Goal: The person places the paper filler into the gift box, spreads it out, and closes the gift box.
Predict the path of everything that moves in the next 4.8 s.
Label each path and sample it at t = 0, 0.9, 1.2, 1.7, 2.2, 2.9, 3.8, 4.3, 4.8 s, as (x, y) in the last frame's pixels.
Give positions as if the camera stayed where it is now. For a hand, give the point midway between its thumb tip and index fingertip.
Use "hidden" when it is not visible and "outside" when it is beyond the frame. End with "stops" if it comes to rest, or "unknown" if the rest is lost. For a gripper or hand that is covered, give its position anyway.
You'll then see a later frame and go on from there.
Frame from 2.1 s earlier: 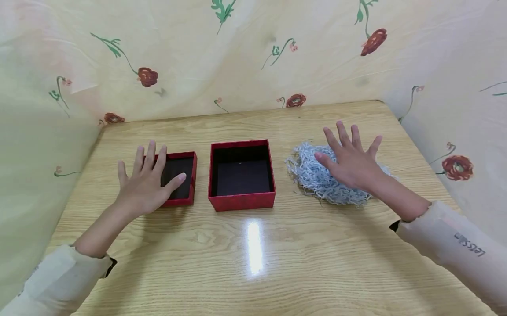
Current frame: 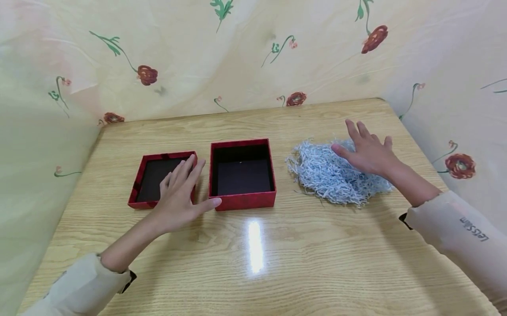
light blue shredded paper filler: (337, 174) (337, 174) (337, 174) (337, 174) (337, 174) (335, 176) (333, 168) (337, 157) (336, 149)
right hand: (349, 132) (346, 140) (346, 141) (345, 140) (335, 160) (332, 171) (341, 157) (347, 147) (346, 140)

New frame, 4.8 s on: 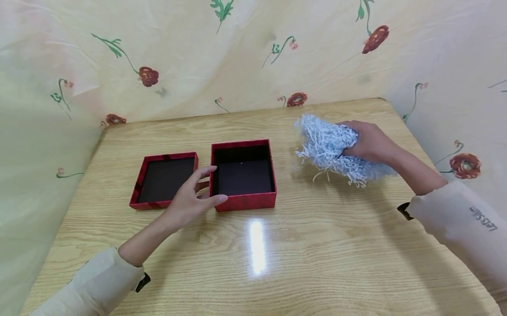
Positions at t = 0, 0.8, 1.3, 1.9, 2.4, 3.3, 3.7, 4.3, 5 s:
light blue shredded paper filler: (336, 150) (325, 138) (310, 135) (295, 135) (274, 138) (249, 152) (243, 156) (239, 165) (237, 169)
right hand: (346, 141) (333, 128) (319, 126) (305, 126) (286, 128) (261, 141) (254, 145) (245, 156) (245, 163)

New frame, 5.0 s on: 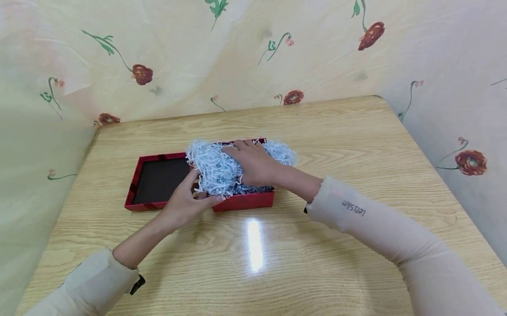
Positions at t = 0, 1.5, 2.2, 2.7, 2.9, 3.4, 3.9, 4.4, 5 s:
light blue shredded paper filler: (234, 168) (246, 166) (243, 167) (243, 170) stops
right hand: (242, 162) (223, 164) (222, 151) (241, 140) (244, 145) (229, 159) (224, 170) (225, 174) (223, 170)

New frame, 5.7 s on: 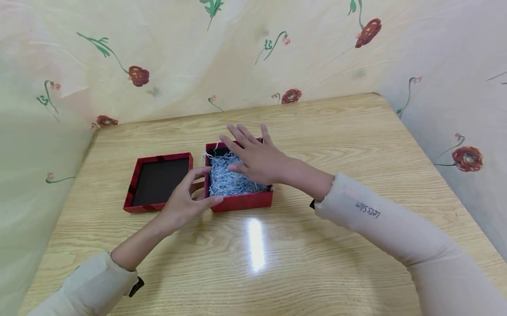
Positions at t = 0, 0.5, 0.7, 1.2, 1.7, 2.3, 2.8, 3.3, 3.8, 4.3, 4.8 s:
right hand: (232, 153) (230, 163) (226, 167) (222, 176) (223, 179) (221, 168) (221, 173) (225, 179) (224, 173) (218, 170) (225, 177)

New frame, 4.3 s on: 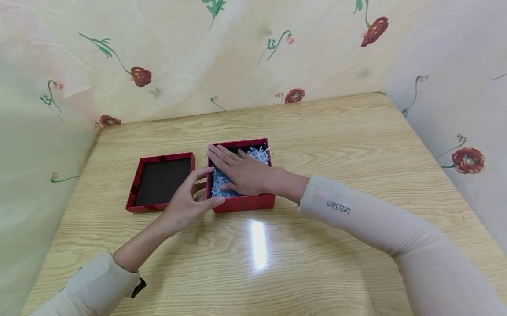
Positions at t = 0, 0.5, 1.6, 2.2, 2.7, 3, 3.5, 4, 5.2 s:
right hand: (220, 171) (227, 178) (245, 168) (248, 176) (253, 170) (266, 172) unknown

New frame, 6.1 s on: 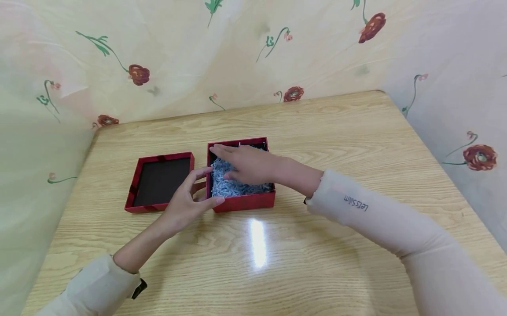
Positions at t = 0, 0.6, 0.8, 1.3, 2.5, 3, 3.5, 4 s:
light blue shredded paper filler: (241, 176) (228, 169) stops
right hand: (225, 164) (222, 137) (215, 135) (198, 141) (200, 161) (204, 160) stops

